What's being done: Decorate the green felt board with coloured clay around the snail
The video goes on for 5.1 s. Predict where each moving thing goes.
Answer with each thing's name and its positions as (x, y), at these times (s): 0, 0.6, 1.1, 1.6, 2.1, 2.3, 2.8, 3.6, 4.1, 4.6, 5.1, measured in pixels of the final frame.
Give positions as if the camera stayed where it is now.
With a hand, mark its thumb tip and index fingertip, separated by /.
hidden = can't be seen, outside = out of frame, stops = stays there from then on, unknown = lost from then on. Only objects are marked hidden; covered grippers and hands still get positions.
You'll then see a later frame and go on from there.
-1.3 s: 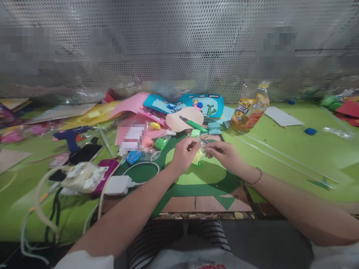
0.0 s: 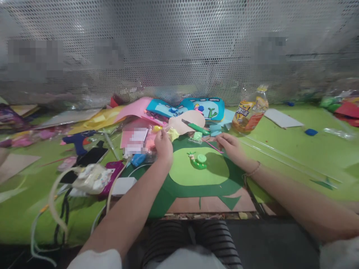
green clay in clear bag: (166, 145) (166, 145) (166, 145) (166, 145) (166, 145) (174, 145) (196, 143) (201, 145) (203, 150) stops
left hand: (165, 129)/(171, 130) (170, 134)/(170, 127) (179, 147)/(186, 147) (181, 135)/(185, 132) (166, 131)/(166, 130) (171, 143)/(167, 140) (194, 151)/(195, 138) (207, 149)/(203, 135) (211, 154)/(208, 140) (213, 161)/(211, 146) (214, 159)/(210, 141)
right hand: (218, 137)/(217, 145) (221, 137)/(219, 145) (218, 140)/(218, 147) (216, 141)/(216, 147) (210, 141)/(209, 147) (208, 139)/(207, 145) (213, 145)/(206, 140) (216, 146)/(210, 140) (211, 147)/(205, 147) (208, 156)/(208, 158) (211, 154)/(207, 150)

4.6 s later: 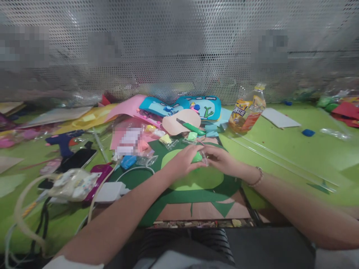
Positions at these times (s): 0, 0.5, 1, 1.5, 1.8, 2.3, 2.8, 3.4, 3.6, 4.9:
green clay in clear bag: (197, 157) (196, 156) (198, 160) (199, 159) (202, 161) (199, 154) (203, 164) (201, 160) (202, 166) (192, 147)
left hand: (206, 165)/(205, 148) (207, 163)/(203, 143) (208, 170)/(208, 146) (205, 167)/(207, 143) (204, 168)/(205, 147) (204, 164)/(203, 144) (208, 172)/(208, 152) (203, 165)/(202, 148) (198, 163)/(202, 153) (197, 151)/(193, 137)
right hand: (201, 160)/(201, 161) (203, 158)/(200, 153) (204, 164)/(207, 165) (204, 160)/(201, 161) (205, 164)/(207, 163) (203, 156)/(200, 155) (205, 164)/(209, 172) (205, 161)/(200, 163) (201, 169)/(204, 169) (220, 129)/(217, 132)

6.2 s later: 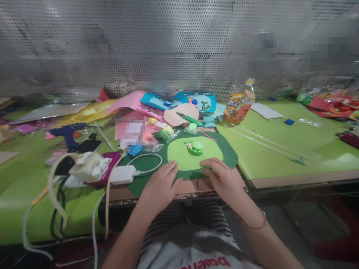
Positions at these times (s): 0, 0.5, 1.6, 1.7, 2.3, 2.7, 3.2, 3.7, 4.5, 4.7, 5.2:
piece of green clay: (212, 150) (213, 168) (182, 167) (181, 166) (181, 164) hidden hidden hidden (186, 170) stops
left hand: (179, 179)/(178, 167) (178, 177)/(178, 166) (181, 181)/(181, 168) (181, 179)/(181, 167) (184, 183)/(179, 162) (185, 185)/(179, 162) (179, 182)/(180, 163) (181, 182)/(181, 165) (183, 182)/(183, 166) (184, 182)/(182, 167) (182, 183)/(176, 160)
right hand: (203, 171)/(194, 168) (221, 160)/(214, 157) (193, 173)/(182, 167) (192, 176)/(180, 167) (192, 184)/(180, 168) (191, 186)/(177, 171) (186, 193)/(176, 175) (184, 203)/(179, 175) (188, 198)/(186, 175) (191, 196)/(189, 174) (208, 183)/(195, 163)

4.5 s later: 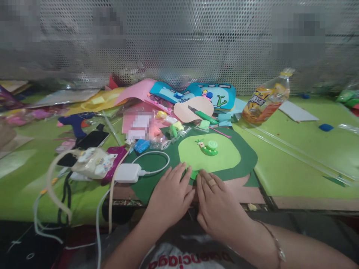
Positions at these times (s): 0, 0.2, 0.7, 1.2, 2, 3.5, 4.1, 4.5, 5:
left hand: (191, 189)/(192, 170) (192, 189)/(191, 170) (190, 189)/(185, 162) (180, 187)/(184, 162) (187, 187)/(186, 167) (194, 188)/(197, 174) (193, 187)/(197, 174) (192, 187)/(197, 174) (190, 187)/(185, 169)
right hand: (196, 207)/(195, 181) (200, 206)/(198, 179) (222, 197)/(207, 171) (191, 198)/(181, 172) (197, 201)/(189, 177) (212, 191)/(203, 170) (214, 186)/(203, 168) (206, 190)/(195, 169) (208, 187)/(201, 168)

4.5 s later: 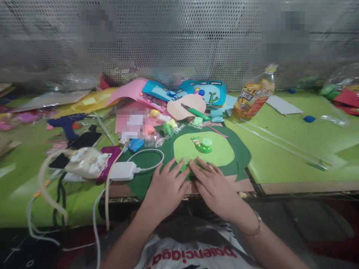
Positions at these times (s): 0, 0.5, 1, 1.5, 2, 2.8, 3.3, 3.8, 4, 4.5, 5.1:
piece of green clay: (187, 167) (189, 170) (191, 167) (191, 166) (190, 166) (195, 165) (189, 166) (187, 168) (189, 168) (193, 167) (193, 169)
left hand: (187, 181)/(191, 168) (185, 181)/(180, 164) (179, 183)/(172, 158) (179, 184)/(174, 164) (182, 183)/(175, 163) (178, 184)/(177, 167) (179, 182)/(177, 166) (179, 182)/(177, 166) (180, 182)/(177, 166) (179, 182)/(176, 165) (191, 182)/(192, 163)
right hand: (199, 183)/(189, 164) (201, 180)/(195, 163) (186, 197)/(176, 179) (182, 200)/(178, 174) (192, 197)/(187, 176) (182, 195)/(177, 170) (184, 196)/(185, 169) (189, 201)/(195, 167) (193, 202)/(199, 167) (213, 177)/(209, 161) (198, 181)/(192, 161)

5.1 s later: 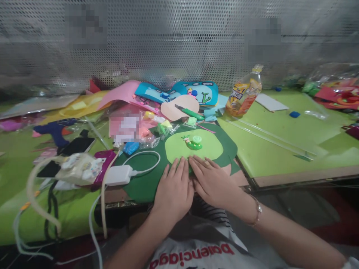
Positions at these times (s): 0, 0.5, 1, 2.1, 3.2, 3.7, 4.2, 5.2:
left hand: (189, 181)/(188, 163) (189, 181)/(188, 163) (182, 182)/(178, 160) (185, 187)/(182, 169) stops
right hand: (195, 180)/(188, 161) (197, 184)/(195, 162) (209, 171)/(205, 152) (193, 185)/(198, 161) (204, 177)/(197, 161) (199, 177)/(190, 159) (194, 188)/(186, 167) (195, 185)/(200, 162)

